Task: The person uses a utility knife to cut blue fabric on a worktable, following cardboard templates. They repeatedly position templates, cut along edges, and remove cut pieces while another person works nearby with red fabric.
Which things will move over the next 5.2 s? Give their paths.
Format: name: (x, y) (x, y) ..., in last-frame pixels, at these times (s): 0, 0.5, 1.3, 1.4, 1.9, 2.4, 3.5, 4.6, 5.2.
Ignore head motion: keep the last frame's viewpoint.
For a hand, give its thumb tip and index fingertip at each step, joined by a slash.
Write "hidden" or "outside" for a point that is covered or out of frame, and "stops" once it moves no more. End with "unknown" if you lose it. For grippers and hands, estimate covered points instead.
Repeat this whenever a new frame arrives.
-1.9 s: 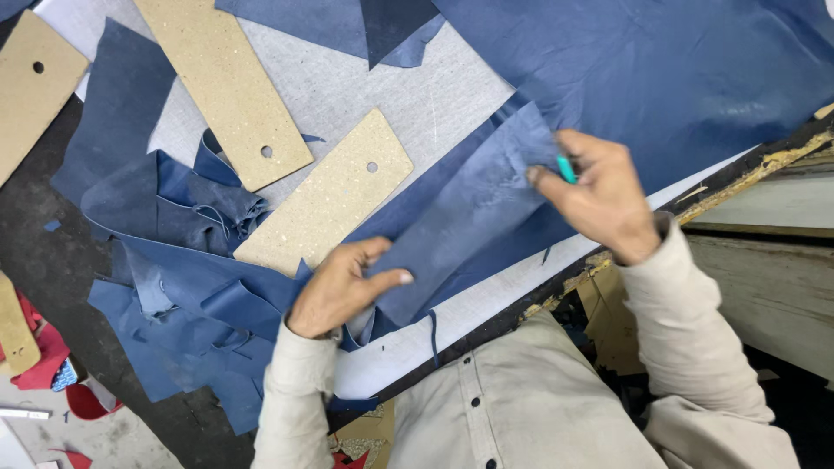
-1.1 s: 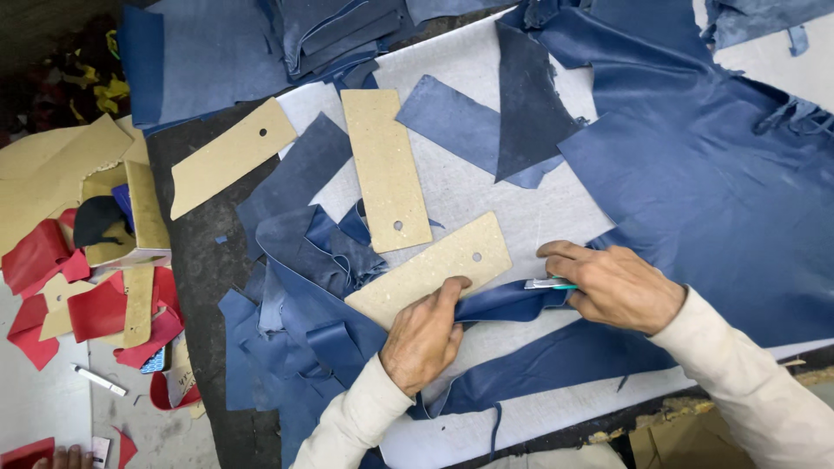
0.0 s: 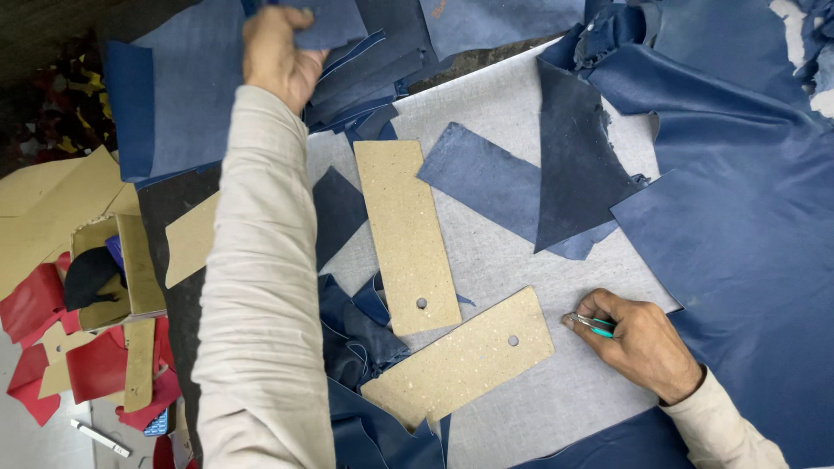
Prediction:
teal utility knife: (594, 326) outside outside outside outside outside outside outside outside
slant-ended cardboard template with hole: (459, 358) (459, 358) (453, 298) (439, 292) outside outside hidden hidden hidden
large blue fabric sheet: (743, 248) (743, 248) (743, 248) (743, 248) (743, 248) (743, 248) (743, 248) (739, 291) (633, 312)
left hand: (309, 7)/outside (417, 321)/(401, 291) (430, 320)/(410, 308) (429, 330)/(420, 323) outside outside outside (489, 432)/(463, 424) (369, 457)/(345, 451)
right hand: (566, 326)/(579, 316) outside/(619, 459) outside outside outside outside outside outside outside

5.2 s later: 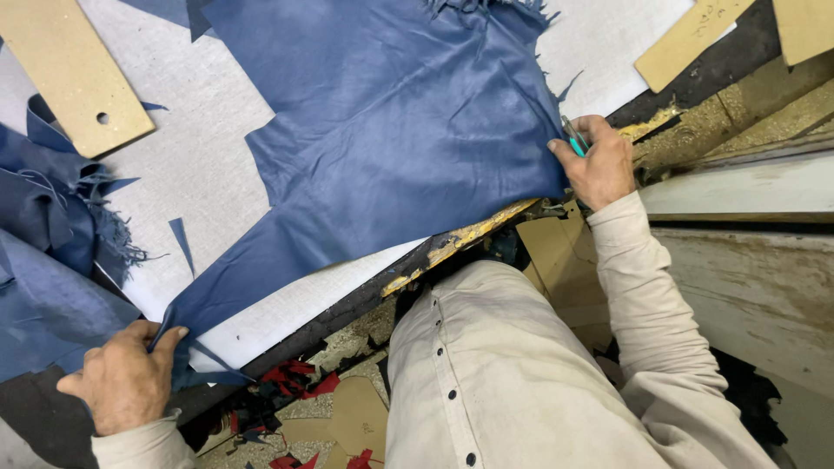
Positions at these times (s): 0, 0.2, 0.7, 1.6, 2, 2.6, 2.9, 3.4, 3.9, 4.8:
teal utility knife: (573, 141) (587, 122) (588, 157) (676, 61) outside (624, 66) (640, 62) (656, 71) (610, 92) (566, 119)
large blue fabric sheet: (397, 124) (401, 132) (398, 131) (453, 178) outside (419, 67) (442, 86) (431, 56) (378, 37) (446, 38)
left hand: (182, 334)/(154, 337) (184, 357)/(154, 346) (353, 293)/(320, 250) (277, 310)/(281, 290) unknown
right hand: (556, 143)/(575, 126) (564, 130)/(581, 122) (563, 163)/(575, 154) (614, 101)/(598, 88) outside (598, 75)/(609, 73) (610, 70)/(630, 75) (625, 61)/(646, 61) (604, 84)/(626, 50) (559, 111)/(567, 81)

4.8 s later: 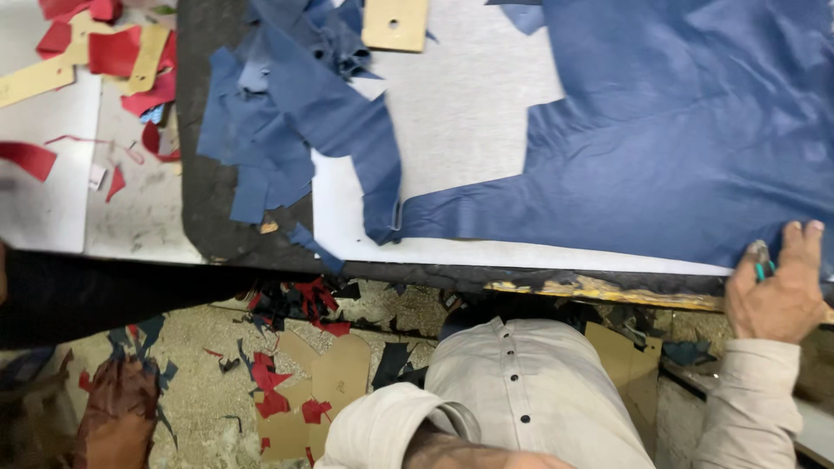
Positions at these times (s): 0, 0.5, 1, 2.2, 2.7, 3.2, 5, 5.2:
teal utility knife: (761, 264) (771, 260) (767, 261) outside (821, 195) hidden hidden (675, 251)
large blue fabric sheet: (691, 130) (691, 130) (691, 130) (781, 181) (709, 128) (706, 158) hidden (643, 173)
left hand: outside outside (409, 298)/(389, 269) (540, 223)/(542, 192) (342, 58)/(340, 50) (466, 65)/(453, 28) (583, 217)/(594, 176) (506, 137)/(510, 91)
right hand: (760, 254)/(790, 232) (764, 247)/(794, 239) (755, 246)/(781, 236) outside (754, 175)/(760, 168) outside unknown

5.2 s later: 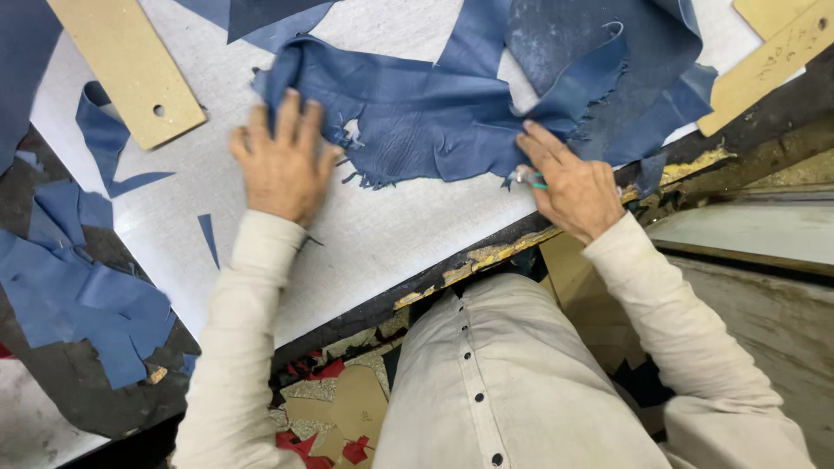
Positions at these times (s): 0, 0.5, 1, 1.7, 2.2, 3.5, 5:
teal utility knife: (533, 180) (543, 171) (497, 264) (510, 191) (481, 48) (611, 93) (578, 47)
large blue fabric sheet: (476, 117) (468, 117) (433, 165) (434, 170) (431, 168) (465, 154) (488, 142)
left hand: (337, 150)/(311, 106) (382, 175)/(391, 155) (372, 205)/(373, 183) (396, 202)/(377, 163) (292, 79)/(272, 73) (248, 121)/(219, 110) (462, 240)/(392, 171)
right hand: (529, 171)/(524, 140) (558, 165)/(540, 146) (514, 253)/(489, 230) (500, 184)/(499, 159) (469, 62)/(489, 59) (562, 97)/(564, 97) (554, 67)/(581, 27)

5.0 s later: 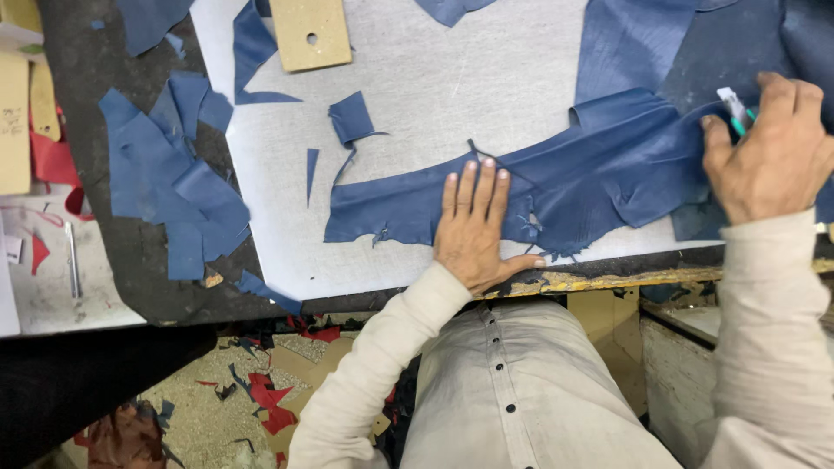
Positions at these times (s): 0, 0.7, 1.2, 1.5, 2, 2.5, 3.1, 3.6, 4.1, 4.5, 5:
teal utility knife: (736, 113) (529, 183) (598, 213) (577, 198) (351, 190) (422, 184) (493, 204) (354, 232) (502, 232) (554, 206) (496, 173)
large blue fabric sheet: (599, 176) (626, 153) (625, 182) stops
left hand: (538, 261)/(495, 172) (403, 250)/(345, 199) outside/(447, 451) (486, 392)/(467, 333) (381, 244)/(352, 209) (376, 246)/(355, 212) (323, 219)/(322, 202) (349, 223)/(343, 188) (343, 230)/(339, 189) (343, 227)/(331, 192) (362, 218)/(342, 217)
right hand: (700, 125)/(749, 95) (520, 182)/(530, 135) (593, 220)/(600, 193) (568, 199)/(574, 188) (381, 196)/(360, 182) (442, 195)/(425, 178) (505, 212)/(501, 195) (377, 242)/(358, 226) (433, 236)/(424, 222) (554, 218)/(557, 201) (499, 196)/(505, 175)

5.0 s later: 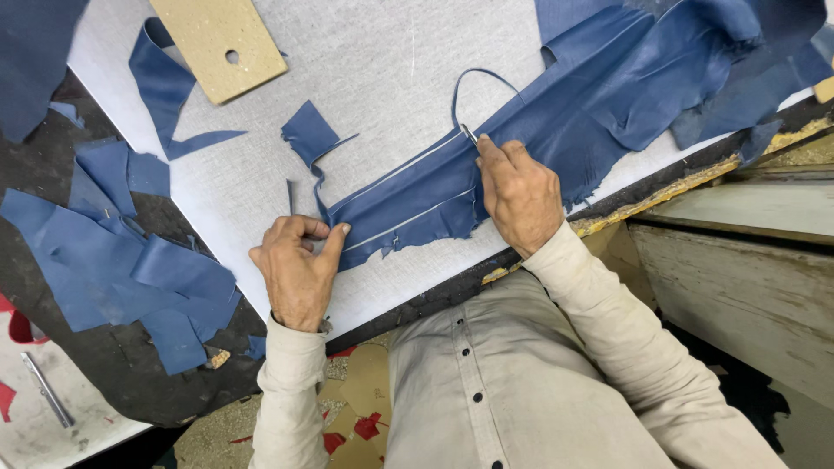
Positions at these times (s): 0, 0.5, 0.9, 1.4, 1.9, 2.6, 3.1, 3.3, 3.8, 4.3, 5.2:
teal utility knife: (472, 137) (519, 219) (384, 273) (371, 263) (343, 208) (551, 160) (530, 189) (526, 194) (493, 188) (497, 188) (522, 212)
narrow blue fabric strip: hidden hidden hidden hidden hidden hidden (413, 204) (428, 192) (435, 185) (434, 185) (357, 264)
left hand: (347, 230)/(324, 236) (346, 223)/(306, 208) (307, 249)/(276, 231) (306, 243)/(288, 226) (386, 260)/(358, 229) (369, 236)/(330, 215) (359, 243)/(331, 225) (406, 217)/(359, 192) (415, 199)/(387, 195) (414, 199)/(384, 194) (363, 268)/(349, 272)
right hand: (482, 160)/(482, 136) (513, 224)/(515, 203) (385, 278)/(382, 256) (384, 287)/(373, 259) (374, 206)/(355, 195) (530, 159)/(540, 137) (515, 193)/(524, 159) (520, 201)/(527, 170) (507, 220)/(504, 196) (510, 193)/(501, 180) (500, 214)/(508, 170)

